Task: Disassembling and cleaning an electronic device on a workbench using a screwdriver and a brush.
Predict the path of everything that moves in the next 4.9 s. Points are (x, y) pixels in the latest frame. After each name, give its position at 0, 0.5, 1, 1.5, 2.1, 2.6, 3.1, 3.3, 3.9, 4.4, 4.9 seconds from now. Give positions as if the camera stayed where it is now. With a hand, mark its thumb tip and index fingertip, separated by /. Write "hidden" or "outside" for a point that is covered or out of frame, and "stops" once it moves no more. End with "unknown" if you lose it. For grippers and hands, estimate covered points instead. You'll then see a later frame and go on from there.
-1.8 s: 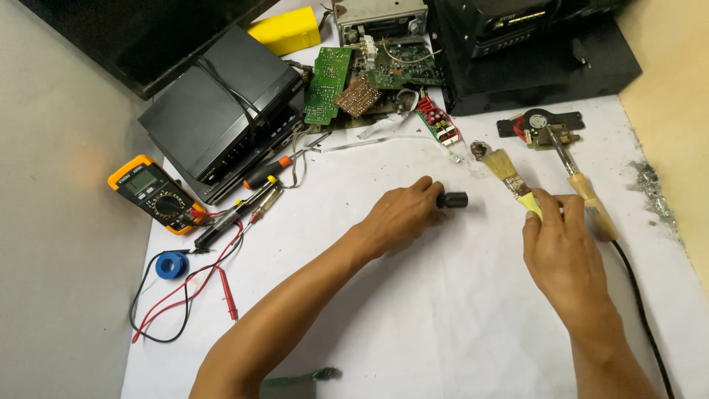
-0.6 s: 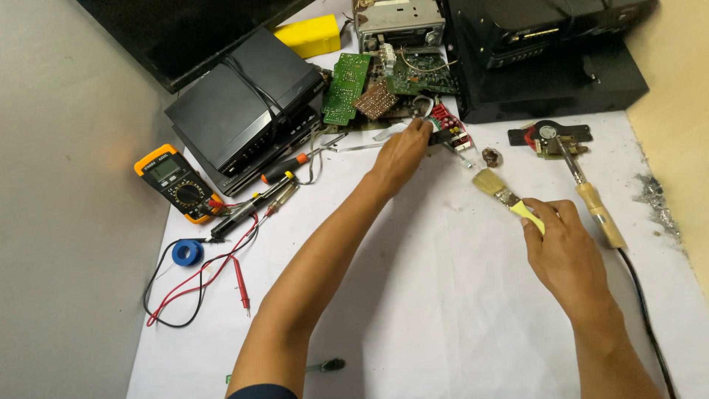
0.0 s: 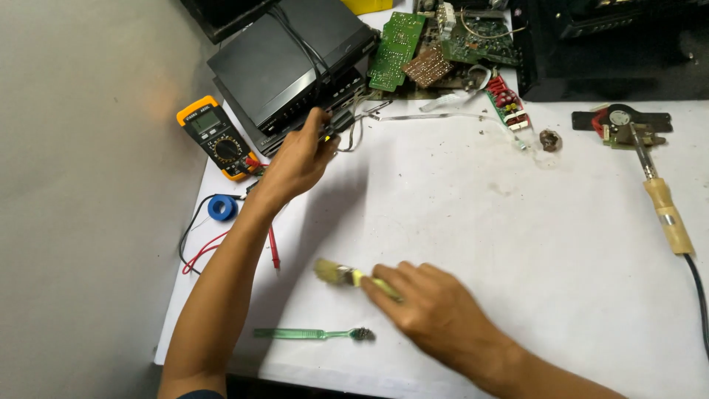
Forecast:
black-handled screwdriver: (337, 125) (295, 142) (272, 155) (277, 155) (293, 158) (294, 161) (297, 160) (302, 164) (310, 167) stops
yellow-handled paintbrush: (357, 278) (444, 221) (448, 209) (349, 204) (344, 280) (448, 256) (582, 256) (421, 302) (506, 258) (613, 208) (625, 200)
left hand: (339, 141)/(330, 128) (297, 155)/(286, 146) (279, 159)/(274, 152) (284, 164)/(280, 151) (295, 168)/(290, 159) (295, 173)/(291, 159) (295, 175)/(292, 160) (303, 174)/(296, 163) (305, 180)/(302, 165) stops
right hand: (386, 287)/(366, 276) (457, 261)/(447, 236) (455, 242)/(452, 217) (372, 236)/(355, 212) (393, 316)/(353, 282) (475, 301)/(461, 281) (574, 296)/(569, 276) (449, 341)/(438, 325) (530, 301)/(522, 272) (608, 244)/(610, 215) (615, 230)/(624, 203)

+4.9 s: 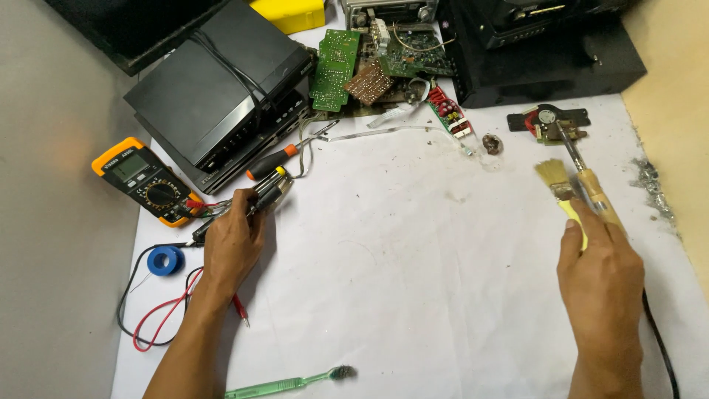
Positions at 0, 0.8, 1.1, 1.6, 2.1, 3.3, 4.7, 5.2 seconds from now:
black-handled screwdriver: (264, 199) (261, 197) (265, 199) (265, 200) (267, 199) (284, 206) (300, 211) (296, 215)
yellow-handled paintbrush: (566, 197) (375, 250) (397, 235) (331, 354) (440, 230) (540, 215) (531, 256) (537, 262)
left hand: (260, 213)/(254, 199) (258, 213)/(253, 196) (260, 216)/(255, 197) (264, 213)/(257, 197) (263, 214)/(258, 198) (289, 216)/(276, 205) (302, 217)/(292, 199) (487, 285)/(481, 274)
right hand: (562, 225)/(566, 199) (404, 288)/(383, 255) (429, 269)/(417, 244) (384, 378)/(347, 342) (478, 260)/(468, 224) (557, 244)/(555, 226) (540, 291)/(544, 260) (610, 230)/(619, 224)

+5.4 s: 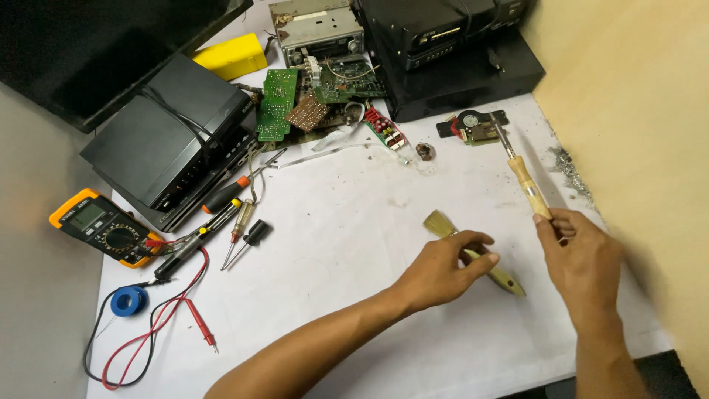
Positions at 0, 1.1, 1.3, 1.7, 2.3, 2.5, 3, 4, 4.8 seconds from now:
yellow-handled paintbrush: (468, 250) (516, 208) (535, 194) (586, 204) (562, 181) (508, 185) (533, 233) (554, 182) (593, 235)
wooden-handled soldering iron: (520, 170) (397, 185) (394, 183) (389, 182) (387, 184) (389, 183) (387, 181) (466, 165) (499, 165)
left hand: (493, 256)/(488, 243) (417, 218)/(421, 241) (414, 216)/(421, 238) (409, 214)/(416, 236) (404, 216)/(412, 238) (406, 214)/(414, 236) (406, 211)/(414, 234) (482, 196)/(482, 218) (525, 193)/(507, 209)
right hand: (539, 219)/(546, 216) (542, 228)/(540, 211) (558, 217)/(557, 199) (598, 228)/(598, 212) (575, 201)/(574, 185) (533, 202)/(530, 185) (566, 250)/(561, 232) (560, 199)/(563, 185) (616, 262)/(618, 246)

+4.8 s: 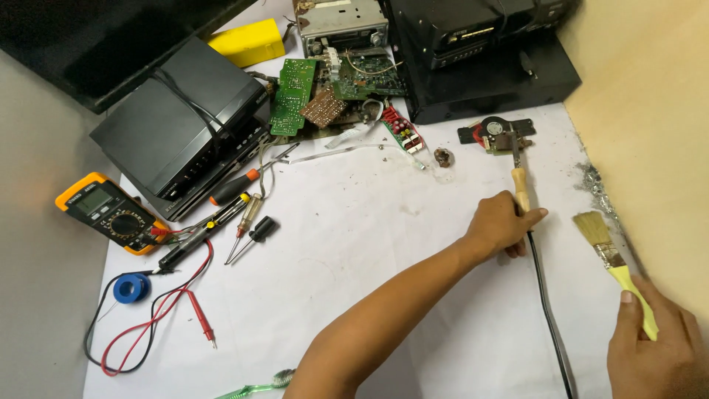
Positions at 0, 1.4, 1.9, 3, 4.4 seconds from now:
yellow-handled paintbrush: (615, 264) (450, 212) (393, 199) (228, 231) (218, 237)
green toothbrush: (253, 389) (212, 298) (186, 234) (171, 230) (177, 258)
left hand: (545, 212)/(524, 227) (214, 314)/(206, 305) (191, 245)/(181, 248) (180, 243)/(170, 241) (421, 109)/(404, 96)
right hand: (636, 294)/(641, 277) (468, 238)/(463, 210) (407, 223)/(405, 207) (214, 262)/(223, 240) (570, 90)/(568, 91)

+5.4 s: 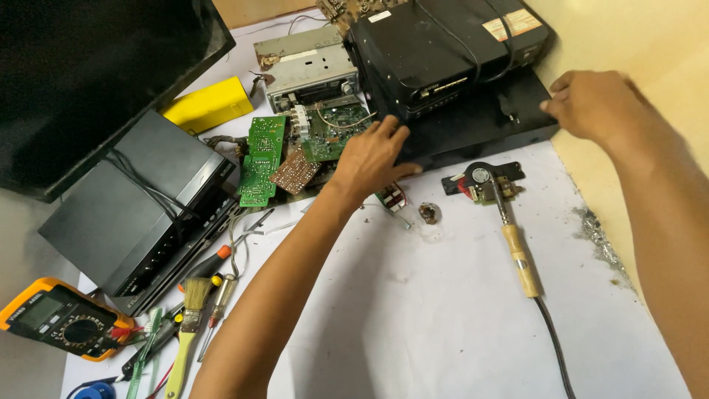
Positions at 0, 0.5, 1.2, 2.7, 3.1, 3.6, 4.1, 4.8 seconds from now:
black set-top box with label and wrapped cord: (452, 50) (449, 44) (437, 43) hidden (496, 18) (505, 24) (509, 9) (472, 25)
large flat black DVD player: (470, 124) (470, 124) (470, 124) (458, 90) (460, 87) (466, 86) (402, 63) (110, 90)
left hand: (417, 162)/(401, 136) (414, 62)/(392, 101) (395, 58)/(378, 76) (416, 122)/(371, 138) (424, 100)/(393, 122) (432, 93)/(408, 104) (365, 69)/(357, 69) (33, 195)/(17, 174)
right hand: (544, 100)/(562, 85) (514, 25)/(540, 43) (514, 5)/(518, 24) unknown

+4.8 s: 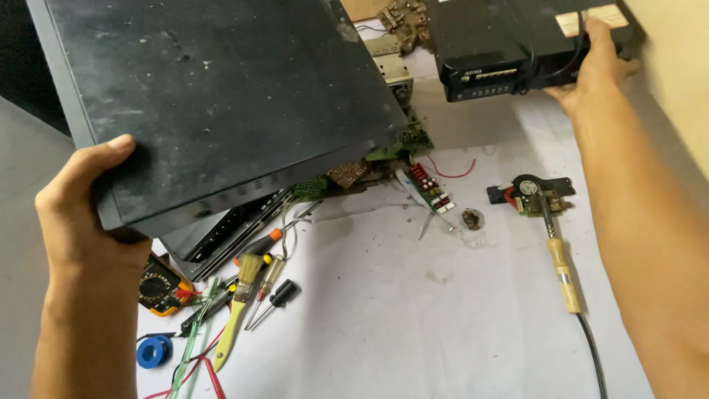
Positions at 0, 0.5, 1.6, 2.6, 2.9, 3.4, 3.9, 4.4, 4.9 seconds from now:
black-handled screwdriver: (277, 301) (277, 301) (277, 301) (277, 301) (277, 301) (277, 301) (277, 301) (287, 283) outside
black set-top box with label and wrapped cord: (530, 44) (505, 76) (488, 158) stops
large flat black DVD player: (222, 83) (259, 153) (374, 318) (399, 262) (388, 239) (384, 242) stops
left hand: (141, 166)/(131, 147) (152, 330)/(147, 252) outside/(302, 390) (324, 336)/(330, 304) (320, 300)/(328, 278) (318, 303)/(326, 279) (305, 302)/(300, 283) (280, 299)/(278, 275) outside/(333, 383)
right hand: (593, 26)/(623, 52) (557, 60)/(585, 85) (512, 385)/(489, 342) (519, 327)/(516, 290) (500, 295)/(486, 293) (486, 312)/(480, 286) (479, 314)/(500, 279) (464, 344)/(458, 319) outside/(415, 375)

